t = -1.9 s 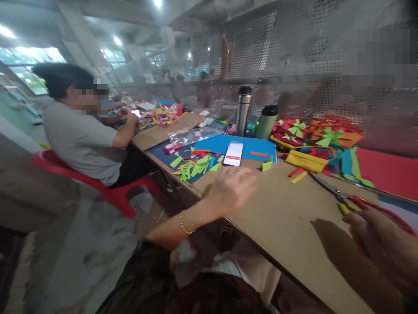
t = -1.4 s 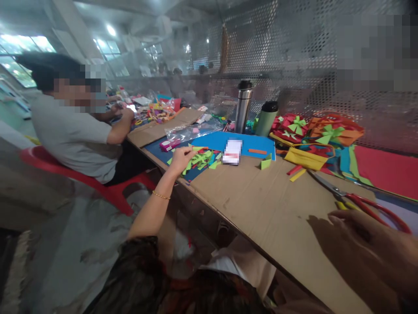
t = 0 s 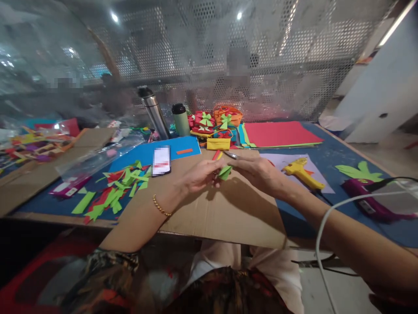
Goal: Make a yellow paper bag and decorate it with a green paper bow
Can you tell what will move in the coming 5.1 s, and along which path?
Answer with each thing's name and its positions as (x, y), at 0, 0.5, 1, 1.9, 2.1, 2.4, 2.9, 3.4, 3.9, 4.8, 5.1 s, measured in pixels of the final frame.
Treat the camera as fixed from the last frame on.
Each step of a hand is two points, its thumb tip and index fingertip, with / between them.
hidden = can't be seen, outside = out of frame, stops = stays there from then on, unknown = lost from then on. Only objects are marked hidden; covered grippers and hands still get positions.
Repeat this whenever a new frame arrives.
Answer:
folded green paper: (225, 172) (230, 172) (226, 177) (230, 173) (231, 174) (232, 175) (229, 172) (229, 172) (230, 178) stops
left hand: (229, 160)/(226, 172) (227, 168)/(225, 177) (227, 175)/(219, 181) (227, 173)/(219, 184) (225, 174)/(216, 186) (229, 174)/(219, 186) (230, 172)/(220, 181) (230, 171)/(226, 179) (229, 174)/(227, 181) (232, 169)/(227, 176) (230, 171)/(225, 178)
right hand: (235, 168)/(227, 171) (233, 176)/(237, 183) (237, 165)/(229, 176) (232, 170)/(240, 181) (232, 170)/(242, 181) (232, 170)/(242, 181) (231, 172)/(242, 185) (230, 175)/(242, 183) (231, 173)/(236, 176) (233, 174)/(249, 178) (233, 175)/(249, 178)

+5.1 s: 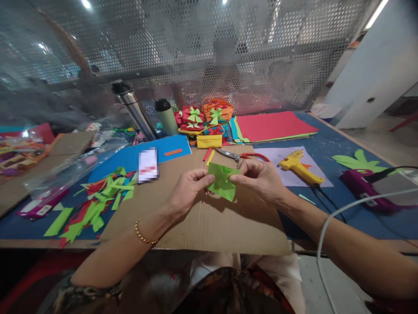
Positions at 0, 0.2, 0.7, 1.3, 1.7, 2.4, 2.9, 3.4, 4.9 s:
folded green paper: (223, 181) (223, 182) (224, 180) (222, 178) (223, 174) (223, 180) (231, 172) (230, 172) (220, 175)
left hand: (221, 175)/(218, 182) (221, 175)/(219, 183) (220, 176)/(218, 182) (220, 173)/(219, 184) (214, 173)/(217, 180) (216, 173)/(214, 185) (220, 187)/(225, 164) (219, 189)/(227, 170) (220, 174)/(217, 181)
right hand: (225, 180)/(243, 180) (225, 180)/(243, 181) (233, 172)/(244, 179) (240, 166)/(246, 179) (232, 176)/(236, 184) (223, 182)/(224, 183) (228, 168)/(231, 173) (228, 168)/(229, 170) (226, 173)/(240, 182)

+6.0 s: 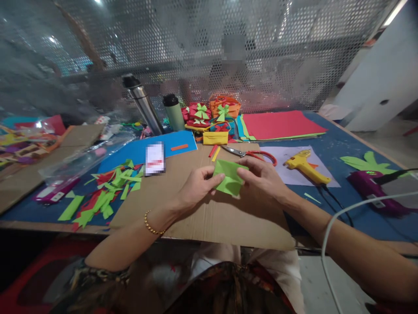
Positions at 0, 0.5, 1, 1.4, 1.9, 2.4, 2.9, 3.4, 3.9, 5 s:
folded green paper: (230, 176) (230, 177) (228, 174) (221, 168) (225, 169) (226, 169) (227, 173) (226, 170) (215, 158) (202, 143)
scissors with red and yellow handles: (248, 154) (248, 154) (248, 154) (248, 154) (248, 154) (248, 154) (248, 154) (248, 154) (246, 156) (226, 174)
left hand: (229, 173)/(222, 183) (229, 174)/(224, 183) (223, 172)/(223, 177) (216, 167)/(216, 171) (223, 171)/(224, 171) (225, 166)/(223, 174) (229, 173)/(225, 178) (226, 169)/(223, 177) (213, 159)/(212, 167) (204, 146)/(201, 153)
right hand: (234, 166)/(233, 173) (232, 169)/(240, 177) (236, 158)/(240, 167) (239, 160)/(244, 169) (233, 177)/(224, 174) (230, 169)/(241, 176) (228, 171)/(238, 185) (233, 168)/(240, 180) (252, 162)/(251, 161) (209, 178)/(222, 171)

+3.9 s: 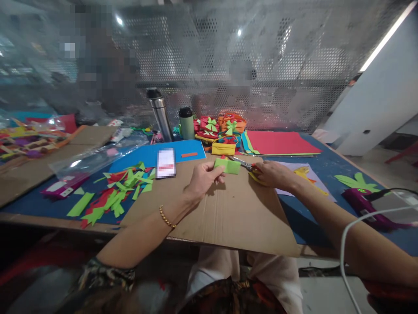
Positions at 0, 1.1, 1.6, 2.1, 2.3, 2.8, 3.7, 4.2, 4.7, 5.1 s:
folded green paper: (227, 166) (220, 151) (220, 155) (221, 157) (220, 157) (238, 178) (220, 158) (221, 161) (223, 164) (224, 164)
scissors with red and yellow handles: (251, 167) (241, 179) (244, 177) (245, 178) (246, 179) (264, 170) (254, 180) (249, 186) stops
left hand: (225, 167)/(224, 173) (223, 154)/(217, 159) (225, 157)/(223, 162) (226, 158)/(223, 163) (225, 158)/(223, 164) (242, 179)/(241, 188) (222, 156)/(213, 166) (224, 157)/(217, 168) (224, 161)/(218, 171) (225, 161)/(218, 171)
right hand: (256, 173)/(255, 172) (225, 182)/(233, 177) (229, 178)/(234, 178) (230, 178)/(237, 182) (230, 178)/(236, 184) (240, 173)/(250, 168) (236, 183)/(238, 181) (235, 189)/(230, 190) stops

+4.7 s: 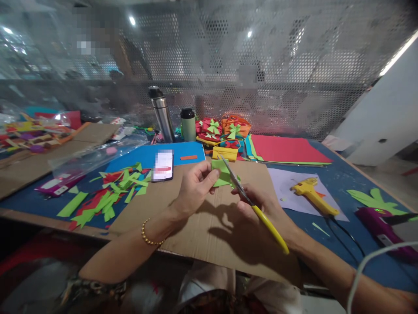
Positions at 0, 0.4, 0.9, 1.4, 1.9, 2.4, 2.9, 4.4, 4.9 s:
folded green paper: (221, 173) (222, 173) (222, 173) (222, 173) (222, 173) (223, 174) (223, 174) (226, 177) (232, 187)
scissors with red and yellow handles: (248, 200) (248, 200) (248, 201) (248, 201) (248, 201) (250, 200) (253, 200) (258, 186) (254, 183)
left hand: (223, 170)/(215, 180) (223, 170)/(215, 181) (224, 170)/(216, 181) (224, 170)/(216, 182) (224, 170)/(217, 182) (224, 171)/(215, 182) (225, 172)/(215, 183) (232, 174)/(222, 183) (237, 176)/(238, 187)
right hand: (231, 202)/(231, 198) (231, 202)/(231, 200) (232, 201)/(232, 202) (231, 200)/(233, 202) (231, 200)/(234, 200) (231, 199)/(236, 200) (234, 201)/(240, 203) (260, 189)/(262, 190) (238, 194)/(230, 191)

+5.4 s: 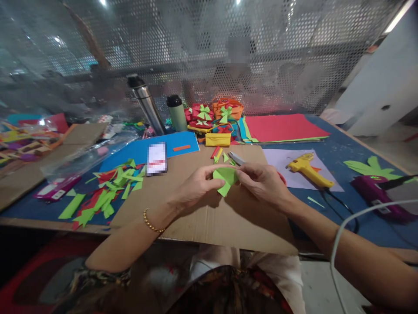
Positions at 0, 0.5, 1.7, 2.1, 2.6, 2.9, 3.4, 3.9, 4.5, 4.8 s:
folded green paper: (225, 179) (224, 174) (224, 174) (218, 167) (231, 182) (231, 180) (226, 176) stops
left hand: (231, 181)/(236, 172) (226, 169)/(226, 177) (230, 169)/(230, 168) (226, 168)/(220, 177) (240, 184)/(234, 187) (240, 184)/(235, 184) (235, 176)/(231, 179) (235, 177)/(229, 179) (234, 174)/(230, 180) (233, 178)/(230, 178)
right hand: (235, 172)/(240, 185) (228, 175)/(232, 178) (228, 176)/(242, 186) (223, 179)/(239, 190) (230, 171)/(234, 178) (228, 172)/(238, 180) (227, 171)/(240, 187) (221, 179)/(235, 190) (223, 177)/(239, 190) (225, 177)/(240, 190)

